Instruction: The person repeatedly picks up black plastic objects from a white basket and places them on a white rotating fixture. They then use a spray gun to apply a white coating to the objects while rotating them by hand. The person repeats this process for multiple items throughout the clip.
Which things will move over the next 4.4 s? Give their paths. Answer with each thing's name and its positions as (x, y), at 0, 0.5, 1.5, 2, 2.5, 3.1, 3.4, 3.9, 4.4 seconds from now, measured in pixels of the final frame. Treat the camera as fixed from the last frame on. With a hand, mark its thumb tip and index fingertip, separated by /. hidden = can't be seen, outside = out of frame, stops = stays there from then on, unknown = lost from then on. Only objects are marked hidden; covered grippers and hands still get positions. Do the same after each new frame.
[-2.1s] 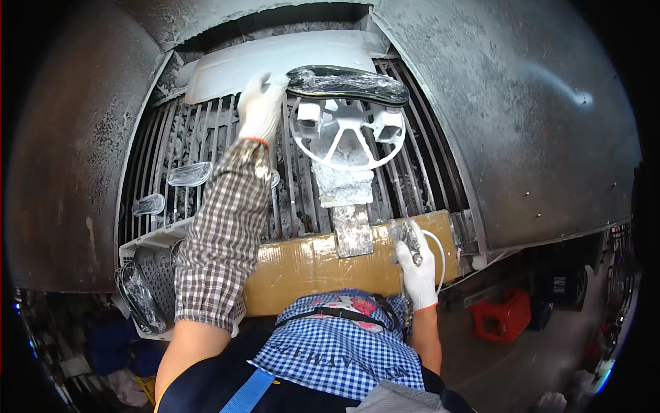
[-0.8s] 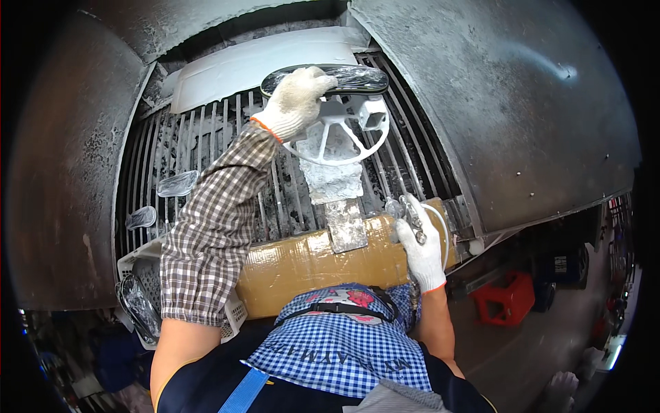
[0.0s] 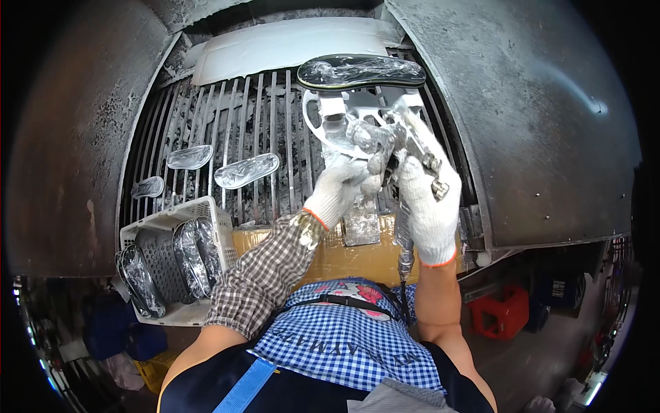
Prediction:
black plastic-wrapped shoe sole: (361, 71) (361, 71) (364, 74) (363, 74) (365, 72) (367, 71) (368, 70) (372, 72) (377, 73)
metal spray gun: (400, 142) (413, 131) (439, 136) (453, 141) (458, 138) (469, 155) (481, 160) (475, 169) (465, 169)
left hand: (358, 169)/(365, 151) (363, 165)/(370, 151) (363, 165)/(371, 156) (364, 168)/(374, 156) (359, 166)/(369, 153) (333, 161)/(342, 146) (314, 154)/(324, 139) (338, 162)/(349, 154) (324, 154)/(338, 146)
right hand: (400, 160)/(404, 116) (414, 139)/(417, 110) (442, 140)/(445, 114) (454, 142)/(461, 119) (460, 142)/(463, 117) (477, 157)/(480, 133) (488, 163)/(489, 140) (483, 176)/(486, 149) (478, 174)/(480, 145)

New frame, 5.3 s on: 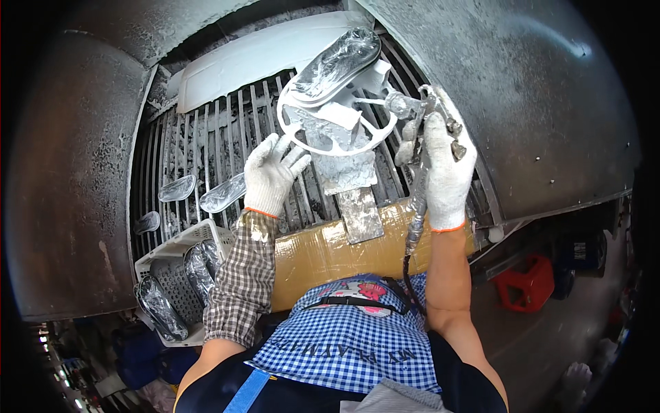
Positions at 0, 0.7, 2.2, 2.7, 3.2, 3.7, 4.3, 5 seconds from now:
black plastic-wrapped shoe sole: (333, 67) (335, 66) (341, 67) (346, 69) (345, 72) (345, 74) (334, 75) (323, 75)
metal spray gun: (424, 117) (382, 123) (447, 124) (452, 143) (461, 157) (465, 160) (437, 159) (429, 107)
left hand: (267, 142)/(279, 139) (267, 136)/(275, 137) (296, 153)/(312, 146) (275, 151)/(294, 143) (272, 149)/(287, 149) (306, 152)/(328, 147) (275, 148)/(293, 144) (288, 157)/(308, 151)
right hand: (430, 116)/(428, 91) (386, 126)/(387, 96) (453, 126)/(455, 102) (461, 148)/(462, 119) (475, 163)/(477, 132) (477, 166)/(479, 133) (448, 161)/(444, 130) (435, 106)/(435, 81)

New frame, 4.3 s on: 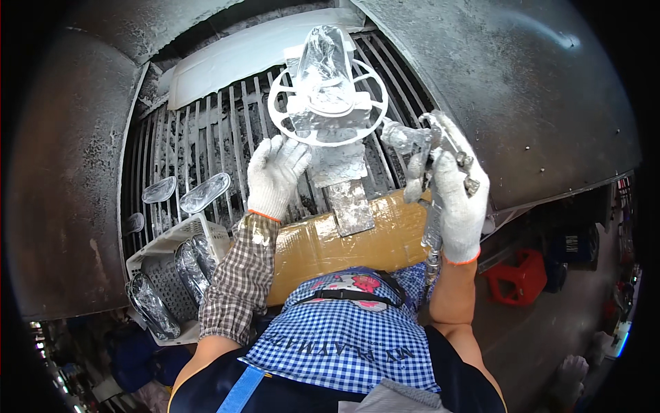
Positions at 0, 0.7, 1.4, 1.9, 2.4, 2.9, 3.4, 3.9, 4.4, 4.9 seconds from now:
black plastic-wrapped shoe sole: (325, 68) (314, 68) (313, 67) (334, 69) (331, 58) (329, 59) (323, 59) (324, 59) (209, 88) (258, 180)
metal spray gun: (428, 147) (420, 97) (380, 130) (427, 164) (429, 185) (429, 188) (430, 191) (428, 194) (417, 193) (416, 193)
left hand: (265, 141)/(283, 137) (278, 150)/(298, 143) (285, 149)/(302, 142) (333, 156)/(343, 155) (304, 136)/(323, 132) (322, 144)/(339, 141) (335, 106)/(335, 103) (340, 59)/(344, 55) (217, 96)/(221, 85) (257, 183)/(259, 177)
right hand: (439, 148)/(434, 119) (425, 95)/(425, 73) (389, 132)/(390, 98) (435, 165)/(435, 137) (435, 187)/(437, 160) (432, 191)/(437, 166) (432, 196)/(437, 172) (429, 200)/(434, 176) (423, 197)/(424, 172) (418, 195)/(420, 171)

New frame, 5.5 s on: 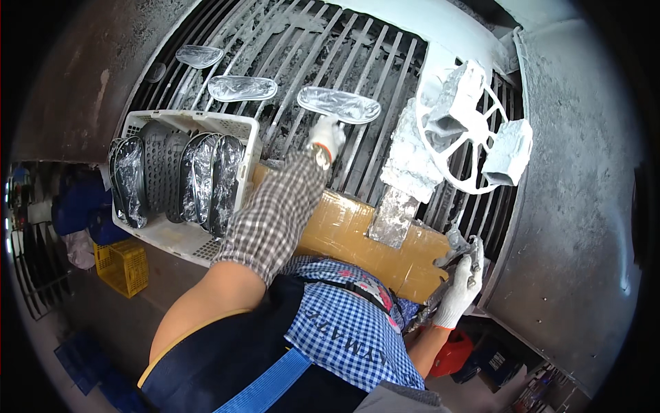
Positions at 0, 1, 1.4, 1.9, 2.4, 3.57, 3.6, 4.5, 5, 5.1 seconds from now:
black plastic-wrapped shoe sole: (226, 181) (237, 165) (223, 150) (308, 114) (415, 205) (423, 210) (422, 211) (528, 177) (526, 126) (522, 124)
metal spray gun: (464, 253) (453, 244) (450, 247) (442, 248) (404, 242) (415, 239) (412, 238) (404, 248) (412, 245) (411, 245)
left hand: (342, 118)/(343, 121) (245, 140)/(229, 125) (206, 121)/(199, 97) (257, 108)/(258, 89) (372, 188)/(379, 189) (386, 198)/(393, 189) (386, 197)/(392, 188) (492, 134)/(496, 98) (493, 74)/(493, 58) (490, 73)/(489, 59)
right hand: (463, 263)/(473, 246) (458, 249)/(467, 232) (452, 249)/(459, 234) (439, 251)/(453, 234) (392, 249)/(417, 220) (404, 242)/(434, 215) (402, 243)/(431, 215) (394, 256)/(409, 233) (401, 254)/(415, 232) (400, 254)/(415, 232)

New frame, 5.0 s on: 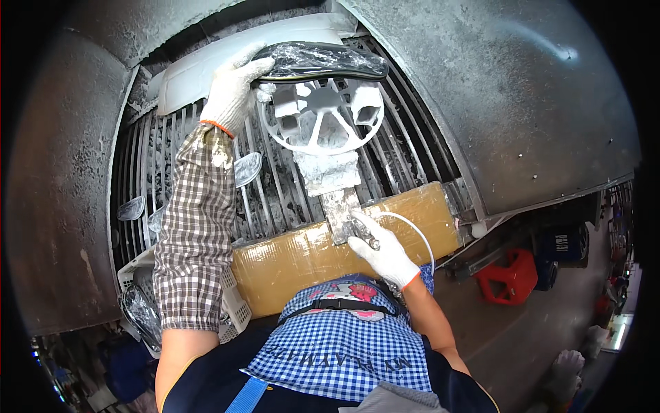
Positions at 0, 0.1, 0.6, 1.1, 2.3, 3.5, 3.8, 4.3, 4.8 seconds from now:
metal spray gun: (357, 227) (357, 227) (369, 228) (385, 212) (364, 121) (403, 115) (421, 113) (423, 114) (453, 118)
left hand: (268, 61)/(267, 47) (268, 62)/(268, 50) (263, 66)/(256, 59) (256, 120)/(246, 116) (327, 157)/(336, 146) (324, 156)/(337, 148) (323, 156)/(341, 149) (319, 156)/(336, 147) (299, 160)/(313, 148)
right hand: (350, 242)/(353, 215) (350, 242)/(353, 215) (358, 240)/(360, 214) (375, 222)/(379, 195) (369, 130)/(370, 96) (404, 121)/(406, 93) (429, 115)/(431, 90) (428, 117)/(429, 91) (458, 116)/(460, 96)

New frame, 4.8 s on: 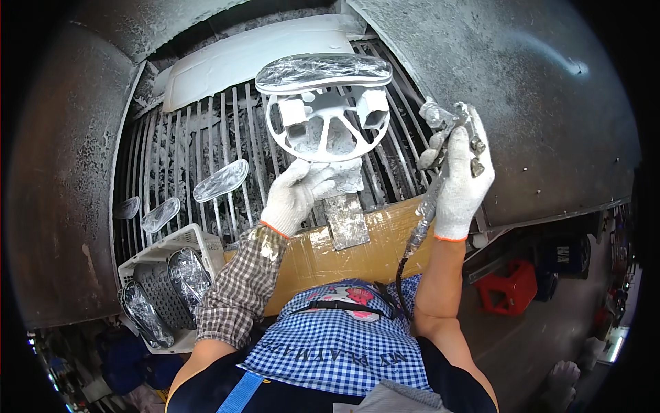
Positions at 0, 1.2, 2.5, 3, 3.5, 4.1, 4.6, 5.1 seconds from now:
metal spray gun: (452, 130) (446, 164) (427, 147) (386, 145) (407, 136) (434, 144) (428, 158) (441, 166)
left hand: (303, 166)/(317, 154) (303, 165)/(317, 155) (248, 139)/(263, 138) (281, 158)/(290, 160) (281, 158)/(299, 156) (268, 154)/(287, 147) (256, 147)/(271, 143) (294, 157)/(304, 157)
right hand: (456, 129)/(460, 108) (449, 174)/(451, 144) (436, 149)/(436, 122) (396, 154)/(395, 122) (413, 142)/(416, 111) (443, 148)/(447, 122) (437, 166)/(441, 136) (451, 173)/(457, 141)

